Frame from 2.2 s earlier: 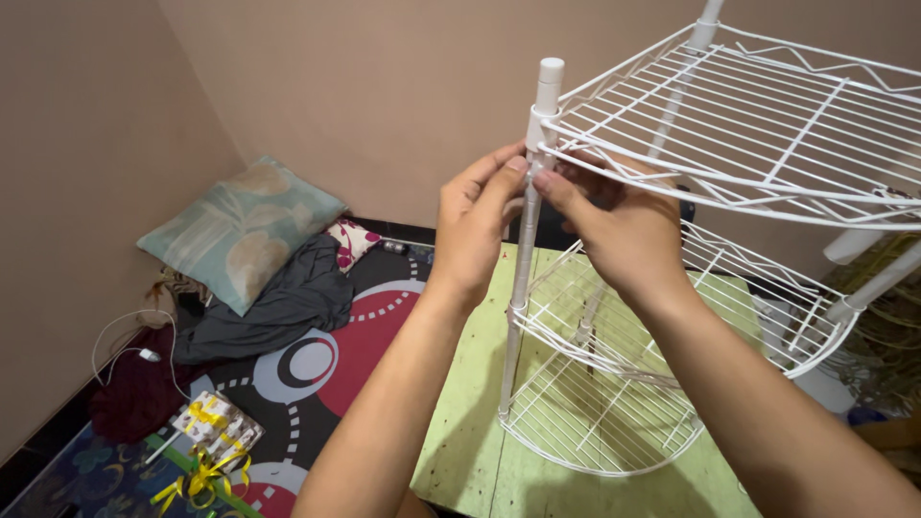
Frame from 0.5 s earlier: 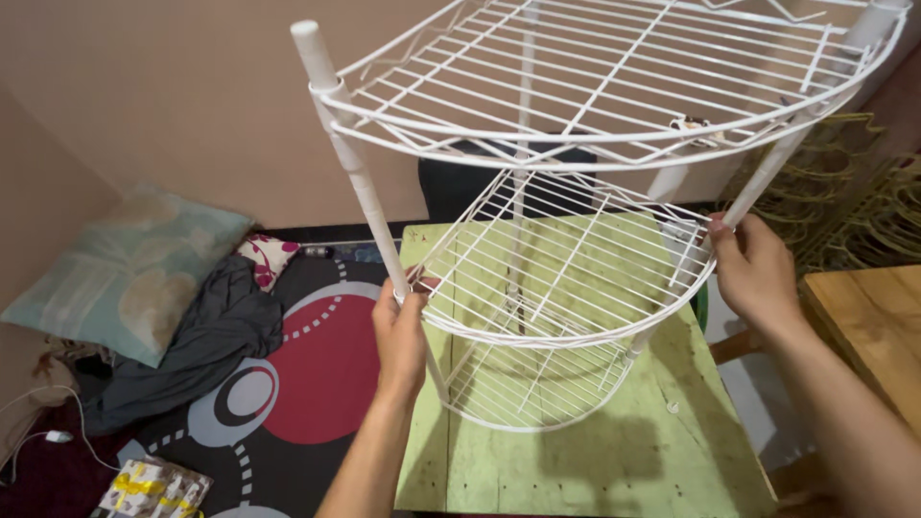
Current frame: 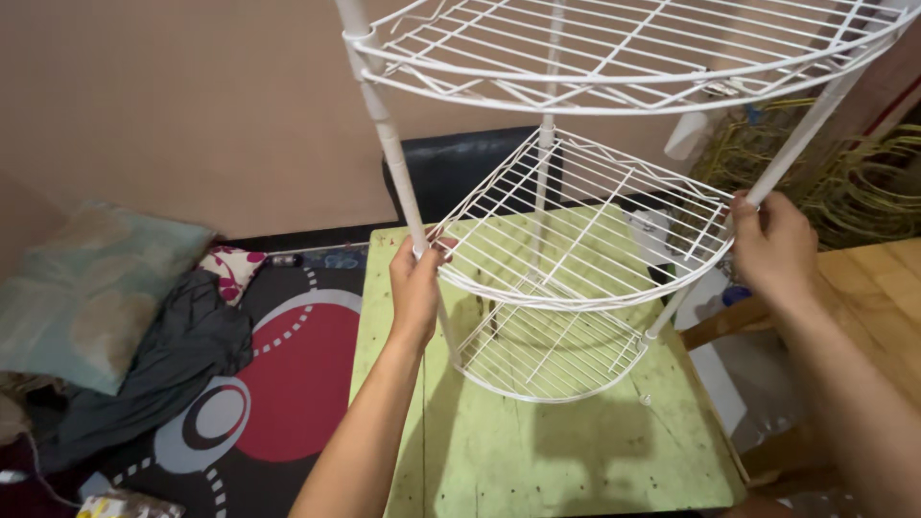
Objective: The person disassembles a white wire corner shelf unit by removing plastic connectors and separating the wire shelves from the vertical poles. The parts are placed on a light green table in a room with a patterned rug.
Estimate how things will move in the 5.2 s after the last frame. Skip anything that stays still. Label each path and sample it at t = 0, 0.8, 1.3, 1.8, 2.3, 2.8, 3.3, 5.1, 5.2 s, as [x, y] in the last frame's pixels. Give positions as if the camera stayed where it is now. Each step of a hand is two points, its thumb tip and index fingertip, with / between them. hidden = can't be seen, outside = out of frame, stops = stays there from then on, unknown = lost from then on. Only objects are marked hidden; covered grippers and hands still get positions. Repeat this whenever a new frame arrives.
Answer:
white wire shelf with small ornament: [619, 40] [632, 30] [637, 25] [645, 23] [648, 17] [643, 18] outside [337, 213] [274, 255]
white plastic sleeve connector: [374, 101] [393, 78] stops
left hand: [436, 250]/[442, 231] [461, 222]/[424, 183] [454, 100]/[399, 37] [462, 87]/[412, 21] [462, 83]/[413, 17] [450, 77]/[403, 14] [448, 67]/[404, 8] [104, 353]/[158, 350] [73, 401]/[128, 396]
right hand: [739, 199]/[740, 201] [773, 181]/[804, 156] outside/[841, 80] outside/[861, 15] outside/[865, 6] [880, 69]/outside outside unknown

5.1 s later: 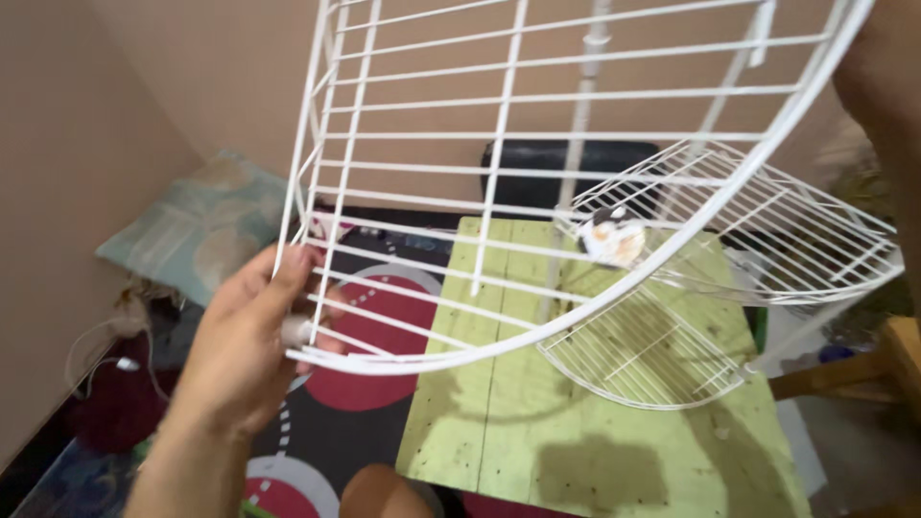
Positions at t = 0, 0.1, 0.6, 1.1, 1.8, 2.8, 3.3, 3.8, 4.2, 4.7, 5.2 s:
white wire shelf with small ornament: [525, 158] [461, 189] [384, 221] [482, 258] [514, 277] [500, 271] stops
left hand: [292, 255]/[325, 263] [259, 292]/[291, 299] [319, 326]/[336, 323] [432, 308]/[441, 313] [462, 311]/[469, 318] [467, 325]/[450, 310] [536, 263]/[523, 245] [538, 146]/[523, 108] [550, 71]/[553, 44] [549, 84]/[546, 56] [556, 47]/[582, 50]

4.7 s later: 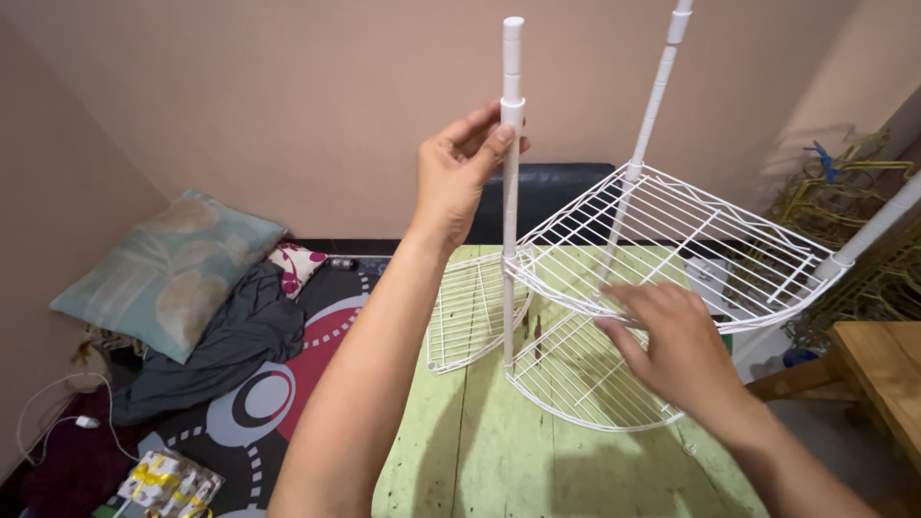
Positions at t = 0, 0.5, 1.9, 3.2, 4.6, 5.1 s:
white plastic sleeve connector: [512, 115] [528, 112] [584, 312] outside [655, 483] [655, 483]
left hand: [508, 129]/[505, 102] [512, 96]/[538, 98] [515, 304]/[518, 295] outside/[615, 508] [619, 464]/[613, 434] [789, 312]/[790, 274]
right hand: [601, 317]/[603, 284] [523, 114]/[533, 83] [583, 326]/[594, 300] outside/[636, 512] [685, 466]/[688, 457] outside

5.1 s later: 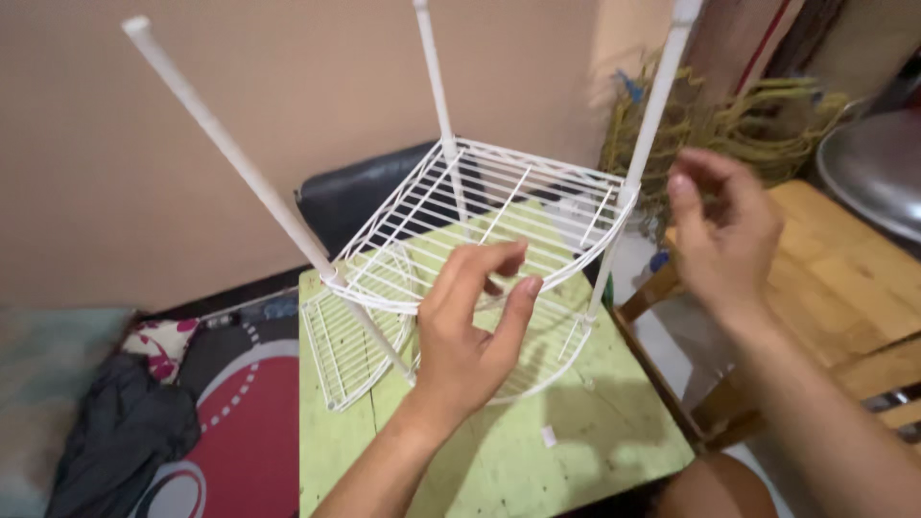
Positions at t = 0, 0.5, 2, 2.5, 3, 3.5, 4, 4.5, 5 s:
white plastic sleeve connector: [688, 9] [688, 9] outside outside [725, 84] [585, 367] [563, 433] stops
left hand: [536, 275]/[522, 240] outside outside outside [615, 84]/[628, 54] [568, 368]/[573, 345] [555, 437]/[555, 425] [543, 459]/[538, 437] [545, 459]/[540, 437]
right hand: [679, 177]/[688, 154] outside outside outside [728, 93]/[720, 59] [601, 375]/[604, 353] [566, 433]/[564, 419] [569, 428]/[576, 422] [572, 435]/[574, 423]

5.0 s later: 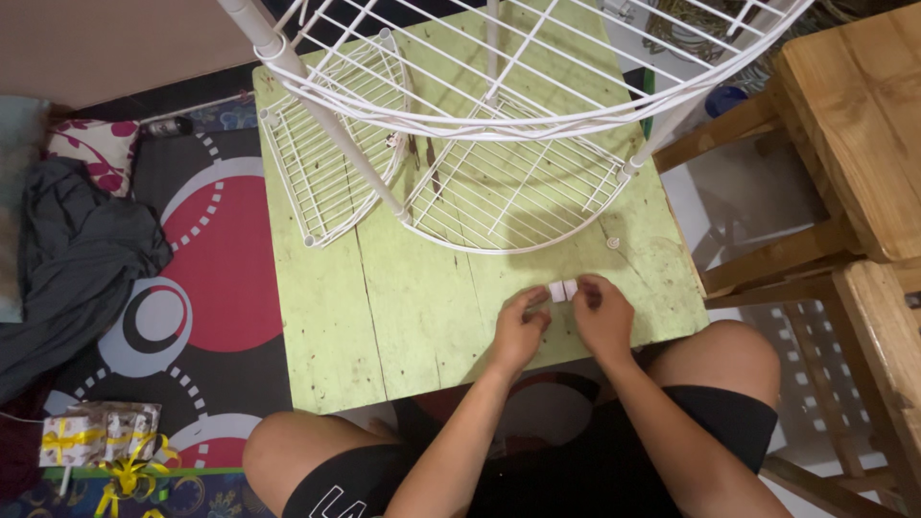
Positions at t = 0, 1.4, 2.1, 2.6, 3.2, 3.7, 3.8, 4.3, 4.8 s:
white plastic sleeve connector: hidden hidden outside outside outside outside outside outside [564, 214]
left hand: [546, 313]/[544, 290] outside outside outside outside outside outside outside [566, 237]/[562, 176]
right hand: [580, 292]/[583, 279] outside outside outside outside outside outside outside [587, 230]/[594, 192]

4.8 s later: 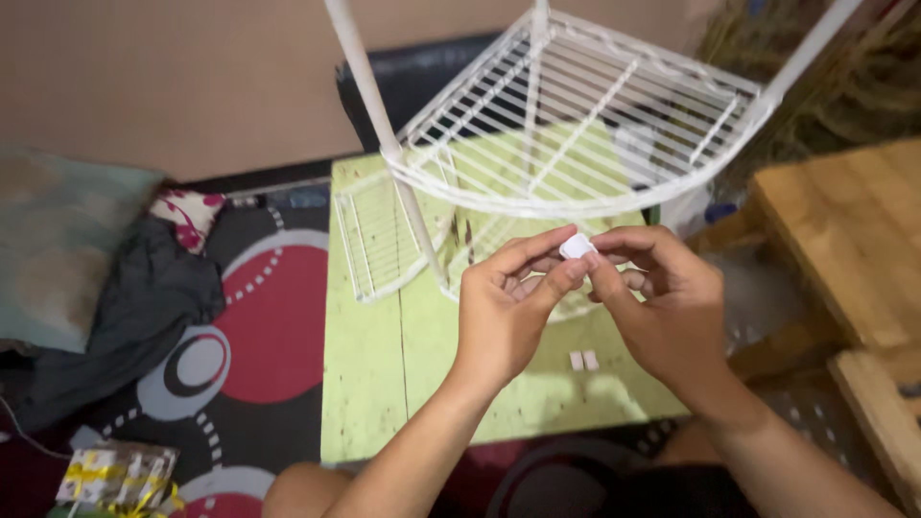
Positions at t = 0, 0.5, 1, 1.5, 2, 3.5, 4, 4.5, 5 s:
white plastic sleeve connector: [577, 248] [599, 352] stops
left hand: [578, 266]/[575, 229] [591, 363]/[585, 341] [555, 378]/[550, 355] [559, 391]/[561, 364] [515, 355]/[514, 342] [447, 176]/[442, 153] [447, 175]/[440, 152] [444, 170]/[429, 144] [369, 174]/[385, 169]
right hand: [592, 261]/[596, 238] [603, 359]/[612, 352] [608, 356]/[616, 353] [608, 353]/[615, 352] [623, 339]/[633, 334] [652, 157]/[654, 121] [656, 154]/[654, 127] [662, 150]/[656, 125] [665, 153]/[659, 132]

